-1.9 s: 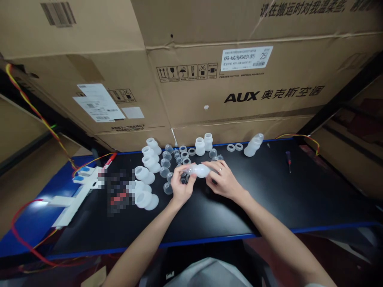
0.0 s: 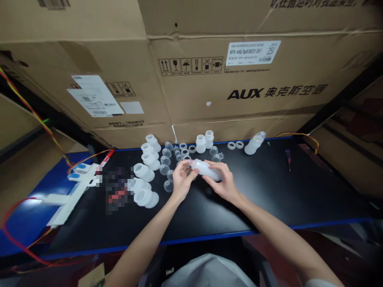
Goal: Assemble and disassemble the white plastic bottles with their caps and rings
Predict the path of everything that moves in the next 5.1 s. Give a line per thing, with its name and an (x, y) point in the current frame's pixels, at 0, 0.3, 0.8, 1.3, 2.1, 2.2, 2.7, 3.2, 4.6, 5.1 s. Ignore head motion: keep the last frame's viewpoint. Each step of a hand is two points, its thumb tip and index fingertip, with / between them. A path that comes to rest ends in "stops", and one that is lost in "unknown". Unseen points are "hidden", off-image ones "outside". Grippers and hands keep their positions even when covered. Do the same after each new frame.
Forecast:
white plastic bottle: (208, 171) (211, 171) (203, 175) (195, 181) (206, 192) (206, 192) (203, 194) (202, 193) (242, 154) (249, 149)
screw ring with clear nipple: (193, 165) (197, 166) (192, 164) (194, 166) (212, 179) (213, 179) (210, 182) (210, 185) (250, 147) (256, 141)
clear dome cap: (215, 159) (215, 159) (215, 159) (218, 159) (216, 174) (216, 174) (214, 178) (214, 181) (252, 145) (259, 138)
left hand: (198, 169)/(192, 163) (198, 169)/(193, 161) (193, 166)/(197, 159) (189, 167)/(199, 168) (212, 184)/(211, 188) (211, 185)/(212, 187) (213, 189)/(213, 187) (216, 192)/(211, 190) (224, 203)/(230, 184) (227, 204)/(229, 186)
right hand: (204, 176)/(209, 169) (204, 177)/(208, 167) (206, 176)/(204, 167) (219, 166)/(216, 163) (218, 176)/(213, 171) (219, 178)/(213, 174) (216, 179)/(208, 174) (213, 183)/(207, 175) (245, 146)/(248, 142) (251, 143)/(264, 137)

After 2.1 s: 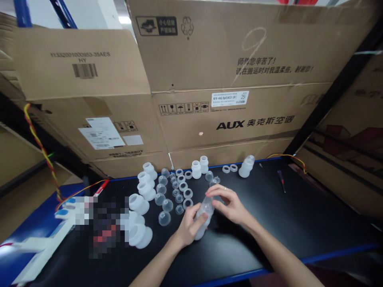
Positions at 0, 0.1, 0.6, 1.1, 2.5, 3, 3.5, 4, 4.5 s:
white plastic bottle: (202, 222) (202, 221) (199, 225) (198, 224) (235, 177) (240, 172) stops
screw ring with clear nipple: (207, 206) (207, 206) (205, 210) (204, 213) (240, 170) (245, 164) (241, 164) stops
clear dome cap: (209, 201) (209, 201) (207, 206) (207, 209) (242, 168) (247, 161) (242, 162) stops
white screw ring: (226, 169) (226, 169) (226, 169) (226, 169) (226, 169) (226, 169) (226, 169) (223, 175) (212, 183)
clear silicone nipple: hidden hidden hidden hidden (227, 203) (227, 203) (227, 203) (222, 203) (206, 200)
left hand: (207, 212)/(207, 217) (207, 213)/(208, 215) (209, 218)/(209, 215) (213, 222)/(208, 219) (223, 234)/(227, 211) (226, 235)/(226, 213) (225, 228)/(227, 207) (224, 206)/(225, 201) (206, 200)/(207, 198)
right hand: (212, 202)/(207, 198) (213, 204)/(207, 201) (210, 206)/(203, 201) (208, 211)/(201, 202) (236, 169)/(239, 165) (242, 166)/(252, 159) (224, 177)/(228, 168) (223, 180)/(223, 175) (213, 186)/(213, 183)

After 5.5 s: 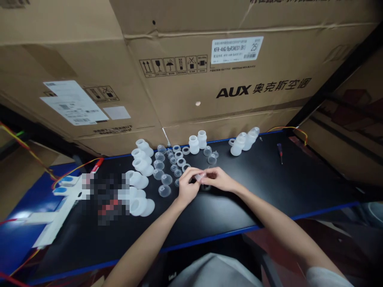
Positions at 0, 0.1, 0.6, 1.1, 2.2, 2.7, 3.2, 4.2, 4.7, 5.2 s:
white plastic bottle: (194, 144) (194, 144) (194, 144) (194, 144) (194, 144) (200, 149) (205, 180) (202, 188) (203, 192) (205, 185)
white screw ring: (201, 175) (200, 173) (203, 171) (200, 172) (216, 163) (226, 158) (215, 158) (205, 174) (208, 180) (214, 177)
clear silicone nipple: (198, 177) (198, 173) (203, 169) (200, 170) (214, 158) (222, 154) (215, 155) (208, 170) (212, 174) (218, 173)
left hand: (203, 175)/(204, 174) (200, 172)/(200, 170) (201, 173)/(201, 169) (200, 172)/(202, 170) (202, 172)/(203, 157) (204, 152)/(199, 145) (213, 184)/(207, 173) (204, 184)/(205, 185) (207, 189)/(209, 190) (215, 187)/(211, 177)
right hand: (199, 183)/(198, 181) (197, 183)/(196, 174) (203, 173)/(201, 170) (203, 172)/(203, 170) (216, 162)/(218, 161) (222, 154)/(225, 149) (218, 160)/(214, 149) (213, 180)/(205, 171) (213, 185)/(204, 164) (205, 173)/(217, 177)

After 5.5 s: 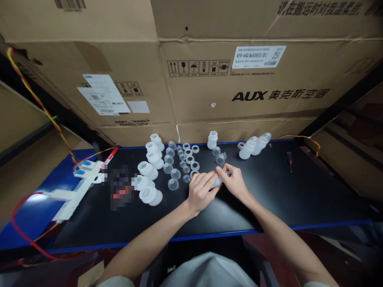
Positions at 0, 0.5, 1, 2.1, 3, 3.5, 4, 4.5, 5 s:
white plastic bottle: (214, 182) (229, 165) (242, 154) stops
white screw ring: (224, 175) (239, 160) (249, 148) (246, 150) stops
white screw ring: (241, 145) (241, 145) (241, 145) (241, 145) (241, 145) hidden hidden hidden (223, 138)
clear silicone nipple: (228, 172) (243, 159) (252, 145) (249, 147) stops
clear silicone nipple: (224, 156) (224, 156) (224, 156) hidden (209, 173) (211, 176) (211, 173) (211, 174) (209, 171)
left hand: (218, 182)/(220, 174) (222, 192)/(226, 181) (220, 191)/(223, 189) (212, 180)/(217, 173) (206, 174)/(208, 168) (208, 176)/(210, 177) (208, 173)/(207, 175) (209, 175)/(208, 176) (204, 171)/(205, 174)
right hand: (216, 168)/(225, 177) (233, 158)/(234, 156) (240, 155)/(251, 141) (214, 164)/(212, 162) (214, 168)/(214, 160) (222, 147)/(221, 142) (224, 140)/(232, 138) unknown

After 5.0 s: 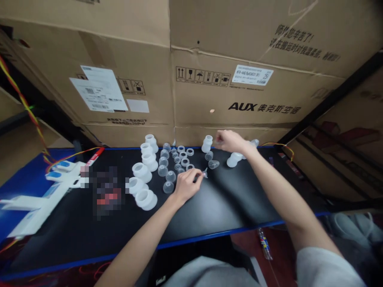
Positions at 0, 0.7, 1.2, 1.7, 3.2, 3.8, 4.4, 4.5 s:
white plastic bottle: (207, 143) (207, 143) (207, 143) (207, 143) (207, 143) (206, 144) (199, 156) (198, 161)
white screw ring: (218, 142) (204, 166) (200, 169) (196, 169) (197, 169) (209, 137) (210, 147) (211, 152)
clear silicone nipple: (205, 173) (199, 171) (196, 170) (193, 171) (194, 168) (211, 134) (213, 144) (215, 150)
left hand: (201, 173)/(201, 176) (197, 171)/(197, 171) (195, 171)/(195, 165) (195, 170)/(195, 168) (199, 169)/(193, 160) (207, 181)/(210, 176) (200, 173)/(192, 160) (200, 171)/(190, 159)
right hand: (215, 148)/(216, 143) (205, 162)/(206, 161) (200, 171)/(198, 166) (200, 176)/(196, 170) (201, 170)/(200, 165) (206, 137)/(210, 130) (207, 149)/(210, 142) (211, 154)/(211, 145)

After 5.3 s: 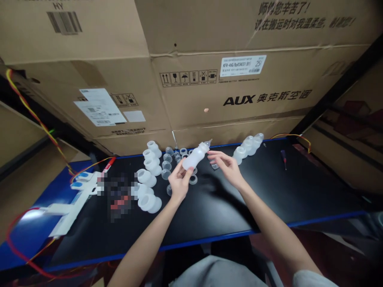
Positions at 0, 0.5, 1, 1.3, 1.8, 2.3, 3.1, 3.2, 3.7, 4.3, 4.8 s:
white plastic bottle: (193, 159) (187, 158) (188, 162) (191, 163) (197, 167) (198, 168) (203, 169) (204, 170) (232, 191) (254, 164) (254, 164)
white screw ring: (203, 148) (194, 149) (197, 154) (201, 156) (209, 158) (211, 162) (216, 163) (217, 163) (243, 181) (260, 158) (260, 158)
clear silicone nipple: (208, 143) (209, 145) (211, 147) (211, 148) (215, 155) (217, 159) (223, 159) (223, 160) (248, 177) (263, 154) (263, 154)
clear dome cap: (215, 166) (215, 166) (215, 166) (215, 166) (215, 166) (215, 166) (215, 166) (215, 166) (215, 166) (215, 166) (221, 171)
left hand: (192, 167)/(186, 159) (182, 165)/(183, 159) (184, 170)/(182, 162) (189, 171)/(185, 163) (192, 174)/(190, 165) (191, 167)/(196, 171) (203, 180)/(196, 167) (204, 180)/(197, 170) (225, 208)/(223, 187) (218, 196)/(221, 191) (217, 196)/(221, 192)
right hand: (214, 158)/(209, 155) (211, 156)/(208, 151) (199, 154)/(194, 149) (209, 153)/(211, 144) (213, 162)/(207, 156) (213, 167)/(212, 161) (222, 161)/(221, 147) (225, 161)/(226, 147) (240, 185)/(250, 171) (230, 173)/(233, 162) (220, 175)/(222, 164)

